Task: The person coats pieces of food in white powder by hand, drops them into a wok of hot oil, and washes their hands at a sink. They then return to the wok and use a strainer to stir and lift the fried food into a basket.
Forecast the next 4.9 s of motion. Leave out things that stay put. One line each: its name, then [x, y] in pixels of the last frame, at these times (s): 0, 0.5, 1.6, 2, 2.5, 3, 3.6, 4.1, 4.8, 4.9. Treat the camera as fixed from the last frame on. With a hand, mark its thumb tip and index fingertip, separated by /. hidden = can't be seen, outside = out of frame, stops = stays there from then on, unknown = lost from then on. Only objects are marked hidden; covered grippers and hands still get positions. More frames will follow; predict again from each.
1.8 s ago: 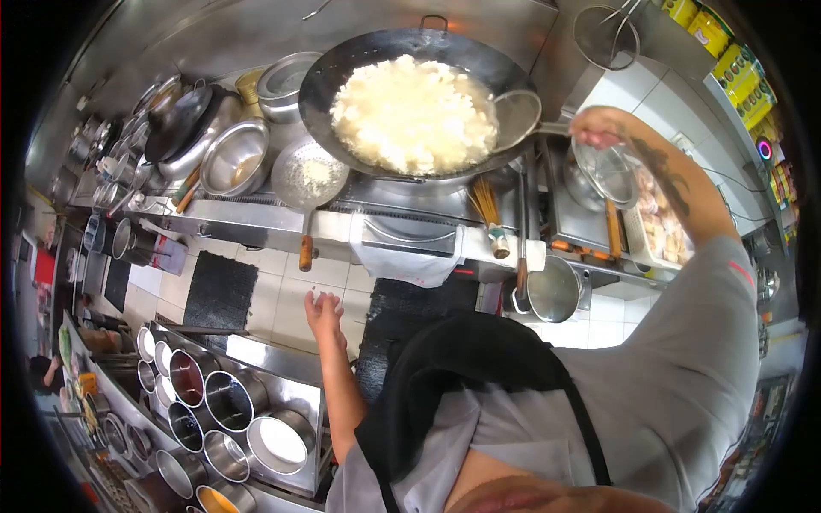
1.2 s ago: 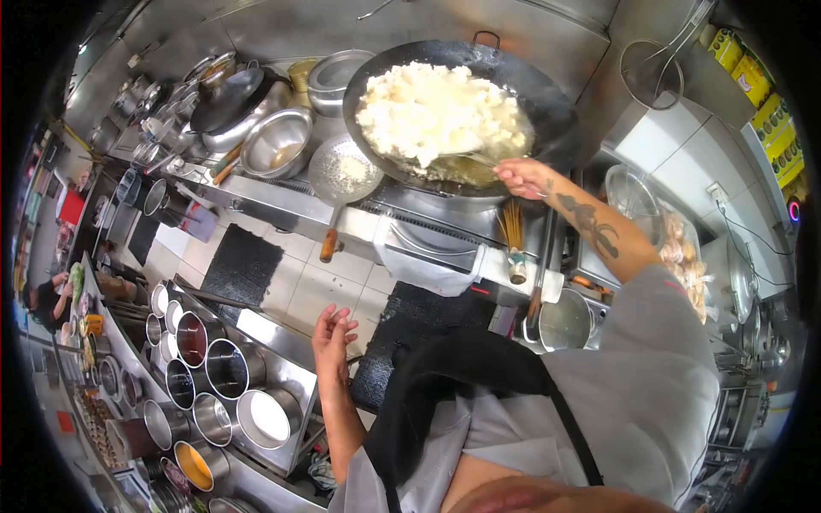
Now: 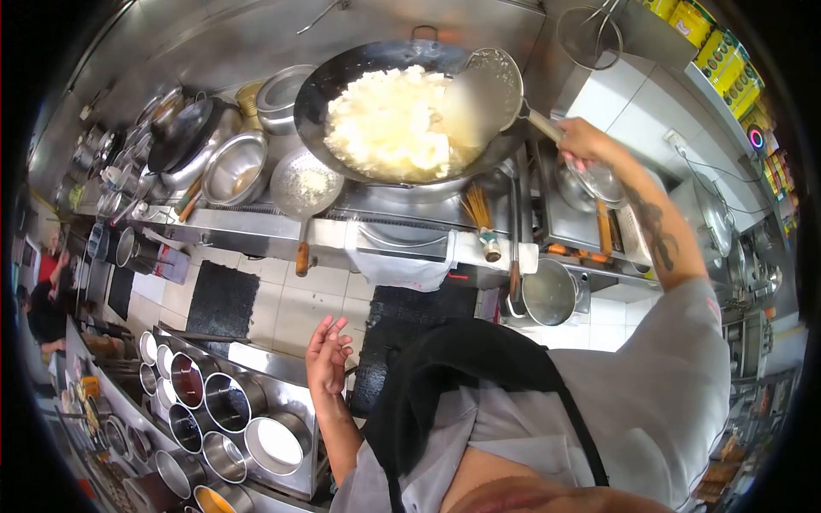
long-handled metal mesh skimmer: [493, 92] [487, 125] [491, 85] [513, 85] [453, 144] [458, 120] [513, 101] [506, 119] [452, 114] [415, 96]
left hand: [334, 334]/[331, 318] [328, 351]/[323, 336] [331, 347]/[328, 325] [331, 348]/[329, 326] [328, 369]/[321, 348] [329, 379]/[319, 352] [322, 349]/[318, 318] [320, 356]/[316, 325] [293, 380]/[286, 352] [291, 382]/[283, 355]
right hand: [562, 145]/[555, 143] [530, 138]/[540, 142] [545, 140]/[537, 137] [558, 127]/[554, 128] [485, 152]/[490, 155] [502, 144]/[509, 148] [550, 166]/[546, 164] [545, 195]/[539, 186] [495, 174]/[495, 167] [467, 167]/[464, 159]

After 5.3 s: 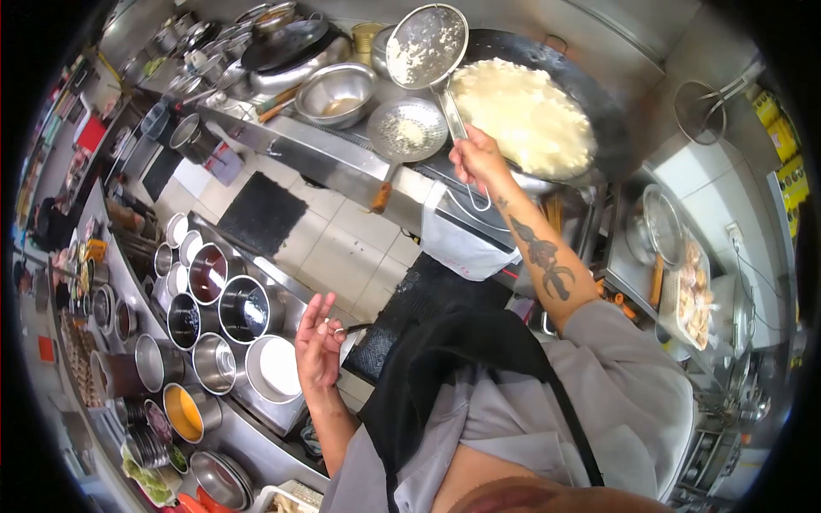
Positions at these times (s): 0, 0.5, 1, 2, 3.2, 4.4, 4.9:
long-handled metal mesh skimmer: [428, 49] [395, 101] [519, 28] [596, 130] [535, 58] [588, 123] [606, 169]
left hand: [325, 324]/[320, 296] [317, 341]/[308, 314] [345, 318]/[337, 286] [386, 304]/[380, 272] [407, 333]/[386, 306] [428, 293]/[428, 258] [436, 285]/[441, 250]
right hand: [458, 141]/[450, 132] [436, 173]/[436, 168] [574, 119]/[570, 117] [654, 188]/[646, 188] [573, 88]/[574, 95] [698, 191]/[685, 175] [691, 210]/[685, 202]

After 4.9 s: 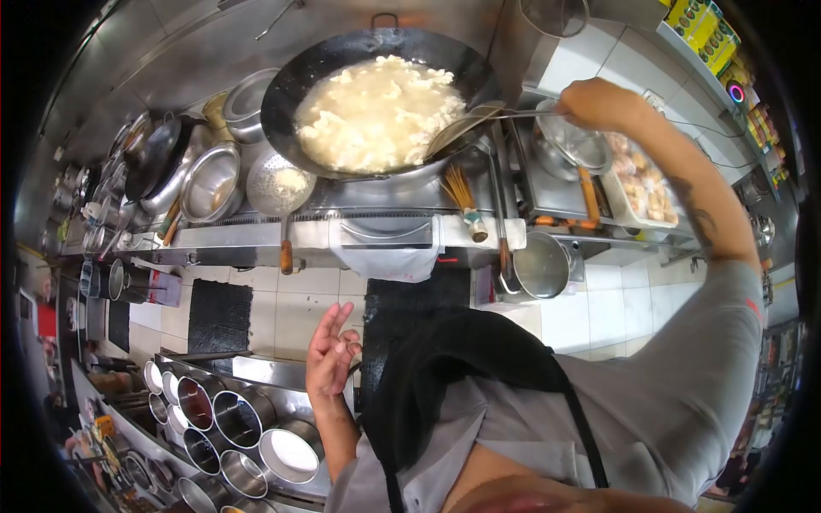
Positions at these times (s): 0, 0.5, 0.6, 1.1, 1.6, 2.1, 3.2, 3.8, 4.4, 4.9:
long-handled metal mesh skimmer: [462, 128] [461, 91] [464, 65] [443, 56] [478, 62] [454, 109] [458, 55] [442, 125] [443, 112] [447, 91]
left hand: [344, 344]/[337, 306] [343, 355]/[334, 317] [342, 355]/[332, 318] [338, 372]/[322, 335] [335, 350]/[324, 313] [311, 376]/[291, 341] [311, 366]/[296, 316] [295, 394]/[271, 345] [306, 393]/[280, 339] [299, 384]/[281, 327]
right hand: [580, 116]/[569, 111] [571, 92]/[567, 88] [576, 85]/[573, 82] [491, 83]/[488, 89] [532, 86]/[535, 91] [503, 123]/[502, 127] [528, 109]/[514, 104] [483, 138]/[482, 142] [493, 147]/[495, 148] [508, 139]/[495, 141]

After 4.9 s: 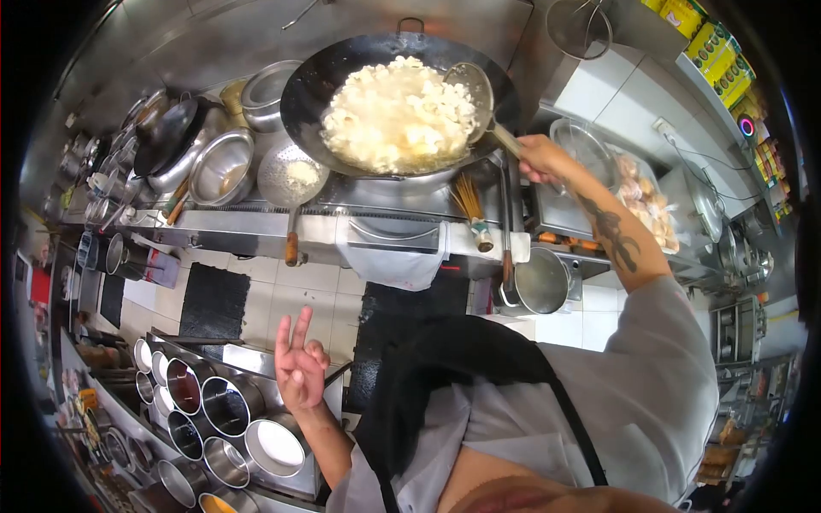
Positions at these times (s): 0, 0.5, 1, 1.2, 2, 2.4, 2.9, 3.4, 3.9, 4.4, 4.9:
long-handled metal mesh skimmer: [470, 101] [444, 72] [494, 110] [455, 135] [491, 83] [495, 69] [488, 114] [463, 106] [490, 85] [489, 99] [291, 103]
left hand: [300, 374]/[285, 316] [293, 374]/[281, 309] [288, 381]/[274, 315] [287, 396]/[263, 331] [311, 392]/[287, 323] [307, 396]/[288, 324] [311, 417]/[279, 349] [329, 414]/[292, 345] [322, 386]/[296, 317] [316, 365]/[298, 313] [290, 388]/[268, 346]
right hand: [524, 154]/[512, 155] [524, 147]/[509, 138] [536, 131]/[534, 137] [500, 152]/[505, 156] [533, 141]/[524, 140] [548, 127]/[539, 128] [521, 137]/[525, 142] [498, 133]/[501, 137] [526, 145]/[520, 143] [532, 153]/[530, 151] [360, 167]/[353, 162]

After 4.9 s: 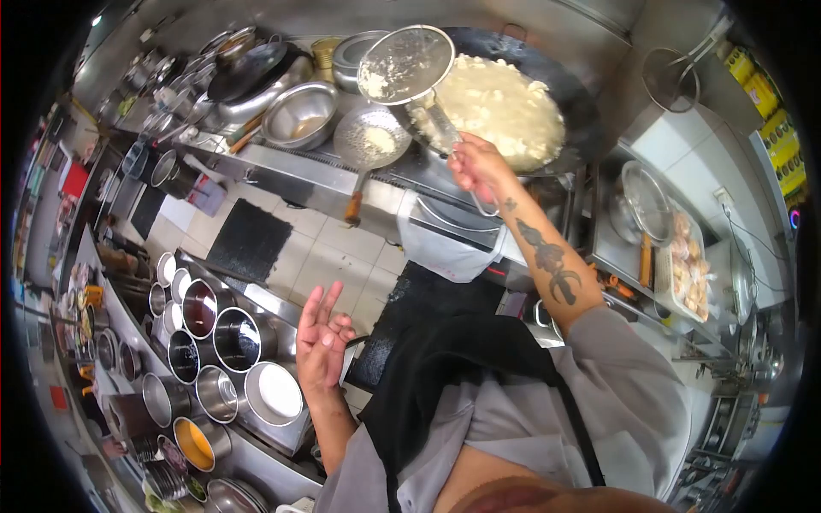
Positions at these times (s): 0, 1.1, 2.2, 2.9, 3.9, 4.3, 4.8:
long-handled metal mesh skimmer: [407, 67] [540, 51] [557, 81] [586, 82] [558, 110] [590, 93] [604, 101]
left hand: [332, 333]/[320, 287] [350, 340]/[334, 286] [403, 323]/[389, 273] [401, 321]/[388, 268] [402, 338]/[374, 285] [397, 320]/[376, 266] [388, 317]/[373, 265]
right hand: [456, 146]/[450, 139] [570, 116]/[562, 115] [593, 130]/[589, 136] [628, 138]/[621, 139] [583, 141]/[584, 144] [612, 151]/[607, 150] [626, 150]/[623, 155]

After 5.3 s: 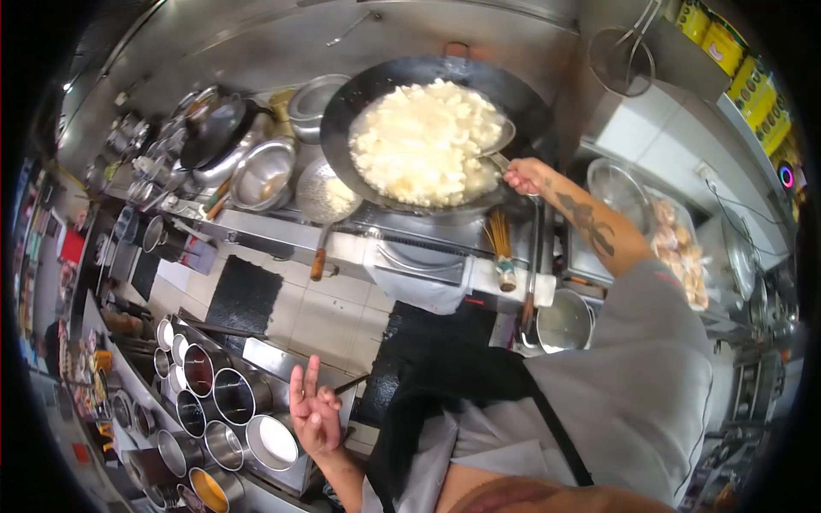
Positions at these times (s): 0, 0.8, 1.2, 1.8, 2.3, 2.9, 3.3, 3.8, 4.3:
long-handled metal mesh skimmer: [493, 139] [529, 118] [533, 118] [534, 131] [489, 141] [528, 134] [529, 131] [526, 130] [518, 131]
left hand: [319, 412]/[296, 362] [314, 385]/[299, 336] [347, 361]/[337, 345] [347, 371]/[334, 361] [337, 377]/[328, 367] [340, 358]/[335, 344] [336, 361]/[333, 348] [339, 356]/[337, 342] [341, 355]/[341, 342]
right hand: [508, 166]/[510, 173] [550, 173]/[548, 174] [555, 180]/[550, 180] [573, 171]/[574, 178] [513, 172]/[515, 179] [563, 194]/[560, 193] [560, 195]/[554, 192] [564, 190]/[562, 190] [574, 190]/[566, 189]

